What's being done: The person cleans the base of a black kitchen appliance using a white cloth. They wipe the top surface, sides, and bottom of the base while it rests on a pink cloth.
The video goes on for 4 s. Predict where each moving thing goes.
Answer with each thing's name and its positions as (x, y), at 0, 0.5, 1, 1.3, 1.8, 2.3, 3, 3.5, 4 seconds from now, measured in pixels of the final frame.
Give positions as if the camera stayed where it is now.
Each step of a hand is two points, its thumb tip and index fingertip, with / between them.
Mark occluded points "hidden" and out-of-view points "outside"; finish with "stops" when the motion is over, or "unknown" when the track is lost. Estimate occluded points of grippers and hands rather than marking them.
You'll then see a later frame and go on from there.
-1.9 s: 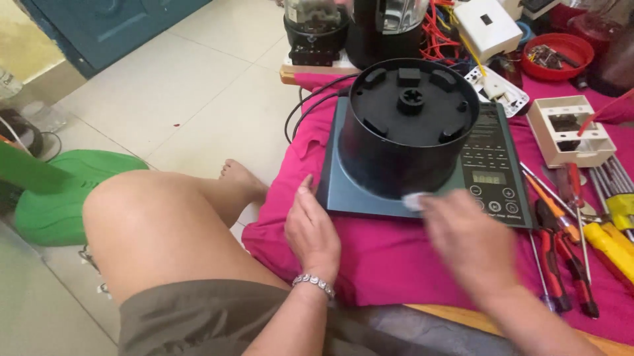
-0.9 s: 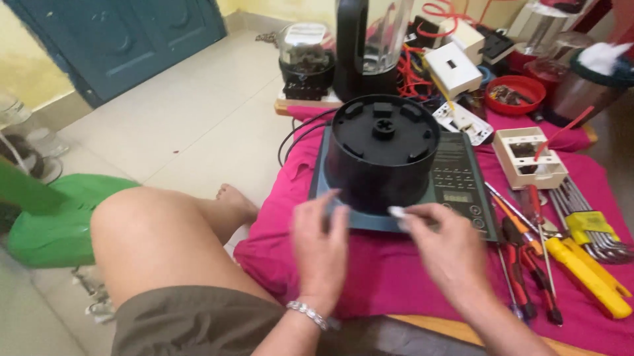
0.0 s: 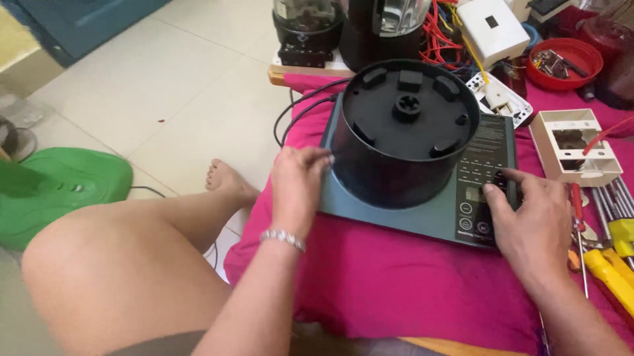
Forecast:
small white cloth: (330, 159) hidden hidden hidden (320, 143) (323, 120) (301, 191) (321, 183) (334, 167)
left hand: (328, 162)/(327, 156) (348, 83)/(349, 77) (345, 88)/(342, 85) (332, 108)/(330, 107) (318, 147)/(321, 151) (321, 127)/(317, 134) (300, 195)/(295, 194) (319, 193)/(316, 185) (332, 182)/(333, 173)

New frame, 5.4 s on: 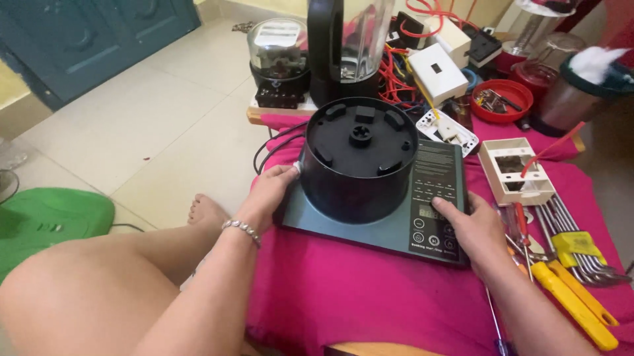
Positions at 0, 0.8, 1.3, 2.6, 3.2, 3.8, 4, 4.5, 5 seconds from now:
black and teal blender base: (367, 180) (368, 195) (368, 195) (369, 187) stops
small white cloth: (296, 168) (316, 220) (394, 242) (408, 206) (418, 170) (412, 182) stops
left hand: (299, 169)/(299, 170) (318, 228)/(313, 232) (367, 262)/(372, 246) (375, 226)/(294, 167) stops
right hand: (423, 204)/(452, 197) (438, 195)/(448, 185) (403, 247)/(401, 240) (416, 205)/(410, 205) (425, 173)/(419, 174) (423, 152)/(414, 144) (418, 183)/(411, 182) (417, 176)/(410, 171) (420, 181)/(413, 176)

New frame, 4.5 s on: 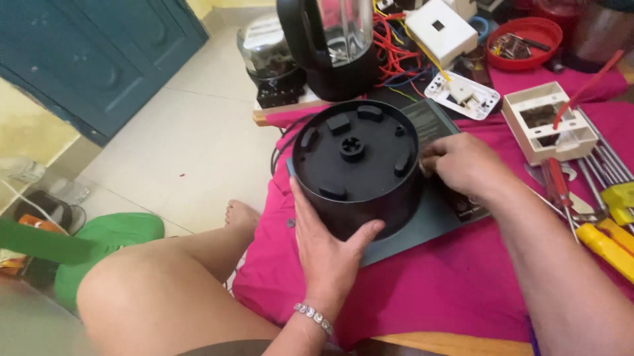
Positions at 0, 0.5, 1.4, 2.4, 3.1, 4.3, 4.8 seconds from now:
black and teal blender base: (367, 184) (368, 186) (373, 187) (374, 194) stops
small white cloth: (423, 164) (422, 168) (407, 204) (411, 223) (401, 200) (396, 206) (390, 221)
left hand: (383, 226)/(292, 181) (384, 226)/(294, 181) (385, 225)/(294, 183) (381, 225)/(292, 178) (382, 227)/(293, 179) (384, 226)/(295, 178) (364, 217)/(297, 179)
right hand: (427, 160)/(420, 155) (429, 166)/(422, 161) (412, 211)/(412, 200) (412, 229)/(417, 224) (395, 209)/(399, 207) (402, 208)/(406, 202) (392, 226)/(399, 222)

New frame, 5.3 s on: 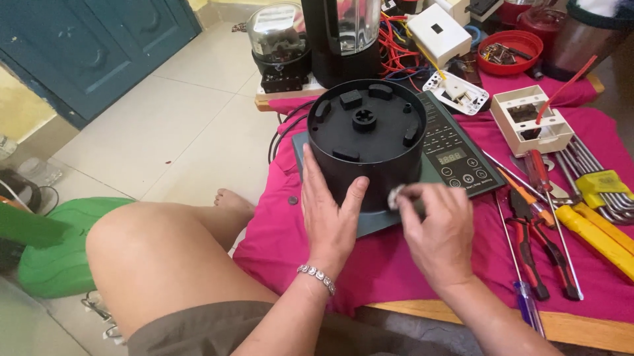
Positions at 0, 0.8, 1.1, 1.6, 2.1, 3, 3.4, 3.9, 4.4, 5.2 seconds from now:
small white cloth: (395, 197) (406, 198) (417, 178) (418, 177) (422, 170) (419, 152) (420, 147) (423, 140) (403, 160) (385, 164)
right hand: (399, 198)/(402, 193) (411, 198)/(416, 197) (420, 184)/(424, 182) (421, 178)/(423, 177) (426, 166)/(423, 165) (422, 150)/(417, 143) (420, 137)/(417, 129) (425, 141)/(421, 131) (407, 168)/(405, 162) (389, 172)/(385, 170)

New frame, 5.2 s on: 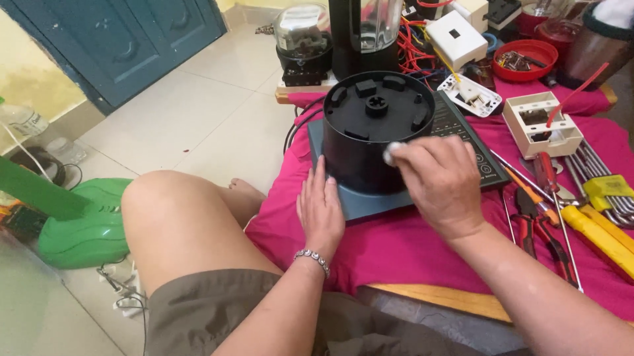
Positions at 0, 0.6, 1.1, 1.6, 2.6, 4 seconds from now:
small white cloth: (392, 152) (368, 150) (358, 164) (358, 174) (342, 186) (342, 186)
left hand: (329, 179)/(321, 154) (330, 179)/(321, 154) (329, 178)/(320, 154) (334, 178)/(325, 153) (300, 177)/(297, 171) (437, 190)/(438, 170)
right hand: (396, 158)/(392, 155) (371, 157)/(366, 157) (366, 169)/(360, 173) (367, 186)/(353, 181) (468, 132)/(482, 140) (529, 150)/(533, 144)

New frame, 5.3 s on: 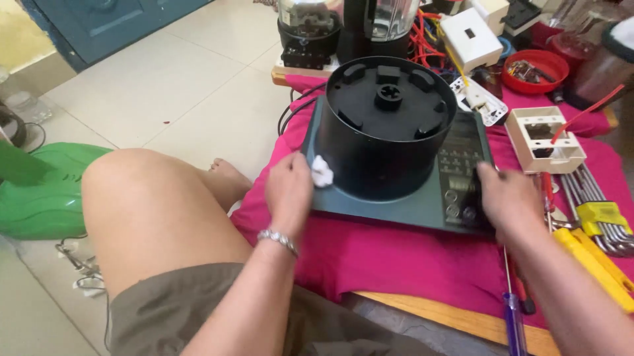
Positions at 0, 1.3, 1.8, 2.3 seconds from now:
black and teal blender base: (391, 148) (394, 166) (395, 165) (393, 161)
small white cloth: (321, 172) (308, 141) hidden hidden
left hand: (298, 158)/(309, 167) (310, 152)/(312, 141) (323, 144)/(325, 134) (304, 126)/(324, 121)
right hand: (482, 165)/(492, 186) (428, 206)/(445, 187) stops

